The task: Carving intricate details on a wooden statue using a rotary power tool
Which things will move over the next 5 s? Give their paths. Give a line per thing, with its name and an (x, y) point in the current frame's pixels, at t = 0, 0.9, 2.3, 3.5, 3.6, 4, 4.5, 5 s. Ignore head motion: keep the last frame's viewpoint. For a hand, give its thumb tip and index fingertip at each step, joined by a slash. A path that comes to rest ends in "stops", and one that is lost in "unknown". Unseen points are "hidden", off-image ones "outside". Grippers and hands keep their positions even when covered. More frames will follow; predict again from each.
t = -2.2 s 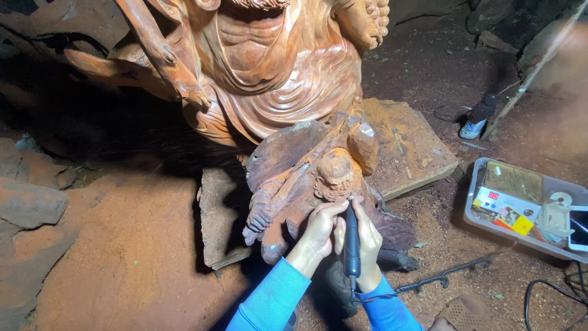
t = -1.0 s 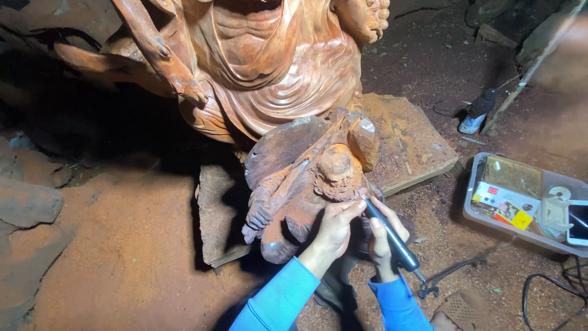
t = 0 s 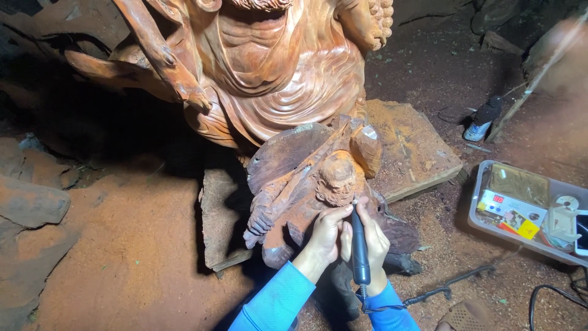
black corded rotary carving tool: (359, 246) (355, 245) (362, 249) (396, 252) (392, 251) (383, 249) (390, 248) (392, 247)
left hand: (352, 207)/(364, 200) (350, 207)/(365, 200) (355, 209)/(359, 218) (366, 224)/(370, 226) (362, 222)/(365, 225) (356, 220)/(361, 221) (360, 219)/(364, 229) (364, 219)/(366, 229)
right hand: (348, 224)/(360, 204) (344, 224)/(359, 206) (347, 230)/(361, 207) (372, 233)/(371, 219) (367, 232)/(367, 218) (358, 230)/(359, 217) (364, 227)/(363, 215) (370, 230)/(367, 215)

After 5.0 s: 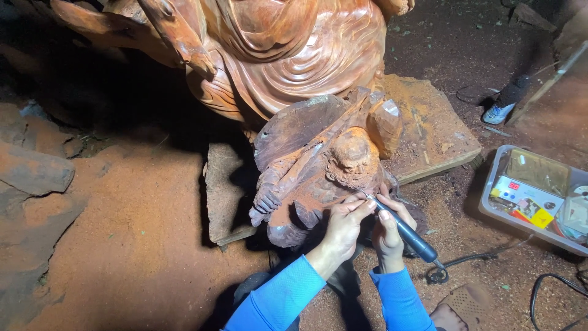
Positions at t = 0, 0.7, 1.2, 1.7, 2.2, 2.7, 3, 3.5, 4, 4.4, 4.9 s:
black corded rotary carving tool: (405, 231) (401, 233) (408, 230) (405, 232) (404, 233) (411, 230) (422, 259) (397, 314) (375, 284) (416, 227) (409, 219)
left hand: (377, 201)/(379, 212) (372, 200)/(377, 204) (377, 201)/(379, 209) (373, 200)/(376, 211) (378, 200)/(379, 212) (383, 200)/(385, 207) (402, 221)/(405, 223) (389, 257)/(397, 250) (365, 238)/(371, 247) (388, 207)/(390, 219) (378, 198)/(380, 210)
right hand: (382, 212)/(380, 197) (374, 211)/(375, 197) (383, 209)/(381, 195) (379, 209)/(378, 196) (382, 210)/(382, 195) (390, 211)/(387, 194) (415, 244)/(406, 217) (372, 307)/(388, 279) (354, 273)/(362, 248) (405, 216)/(395, 203) (396, 210)/(389, 199)

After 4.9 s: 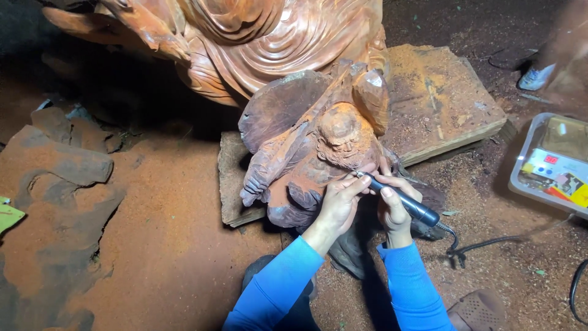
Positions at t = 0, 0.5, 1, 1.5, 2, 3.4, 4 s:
black corded rotary carving tool: (401, 199) (408, 196) (413, 199) (411, 197) (380, 231) (330, 188) (328, 189)
left hand: (368, 177)/(371, 190) (377, 175)/(378, 187) (379, 180)/(382, 190) (379, 178)/(381, 189) (357, 184)/(365, 193) (312, 151)/(326, 154) (312, 147)/(325, 153)
right hand: (385, 189)/(380, 178) (394, 186)/(386, 175) (397, 190)/(389, 176) (394, 186)/(387, 175) (359, 223)/(362, 196) (315, 190)/(314, 171) (315, 188)/(315, 170)

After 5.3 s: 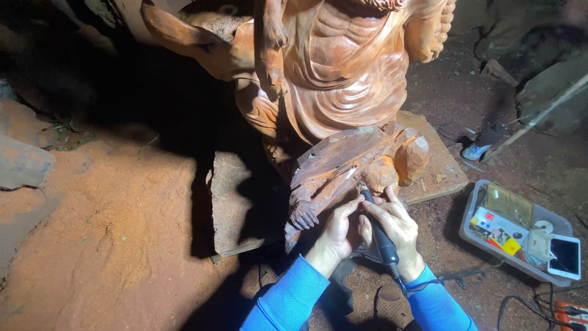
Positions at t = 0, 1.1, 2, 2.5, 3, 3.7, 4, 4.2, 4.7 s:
black corded rotary carving tool: (379, 227) (387, 233) (382, 233) (385, 237) (395, 278) (403, 278) (415, 277) (424, 278) (449, 255)
left hand: (366, 187)/(372, 197) (373, 194)/(377, 203) (370, 195)/(376, 202) (377, 199)/(382, 208) (381, 245)/(394, 247) (386, 243)/(397, 248) (394, 241)/(405, 246) (401, 242)/(411, 247) (408, 223)/(421, 221)
right hand: (362, 217)/(361, 205) (368, 221)/(369, 208) (365, 223)/(367, 210) (367, 227)/(370, 214) (375, 276)/(381, 257) (389, 277)/(393, 256) (402, 275)/(405, 254) (411, 275)/(414, 254) (422, 238)/(423, 218)

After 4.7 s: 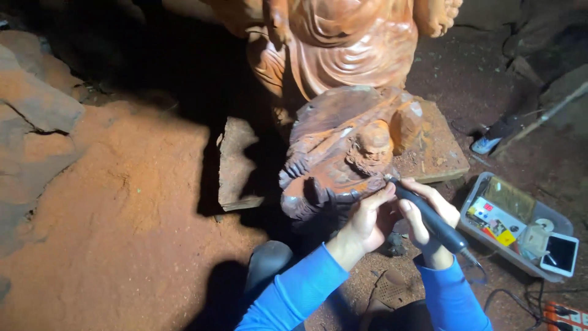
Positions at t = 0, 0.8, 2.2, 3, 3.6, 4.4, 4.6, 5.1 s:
black corded rotary carving tool: (429, 216) (361, 183) stops
left hand: (395, 186)/(408, 187) (353, 148)/(355, 156) (357, 148)/(365, 156) (354, 152)/(372, 157) stops
right hand: (404, 198)/(407, 180) (347, 174)/(349, 160) (348, 177)/(351, 161) (349, 173)/(347, 159) stops

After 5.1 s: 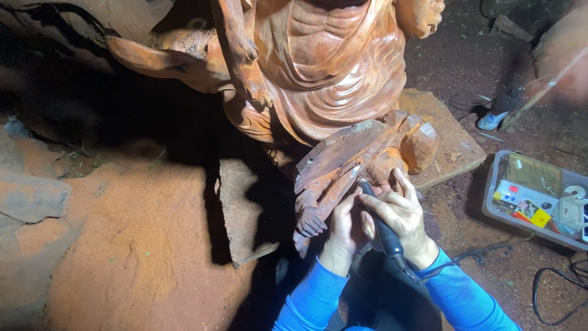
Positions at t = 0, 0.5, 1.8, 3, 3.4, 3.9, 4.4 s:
black corded rotary carving tool: (382, 222) (383, 222) (384, 223) (385, 223) (380, 222) (383, 223) (392, 232)
left hand: (362, 182)/(381, 183) (364, 181)/(384, 184) (362, 182)/(384, 182) (362, 187)/(381, 185) (359, 182)/(377, 183) (365, 181)/(382, 183) (365, 201)/(383, 196)
right hand: (364, 214)/(360, 198) (365, 215)/(362, 200) (363, 210)/(362, 200) (365, 213)/(362, 202) (362, 211)/(359, 199) (364, 210)/(362, 199) (372, 222)/(369, 212)

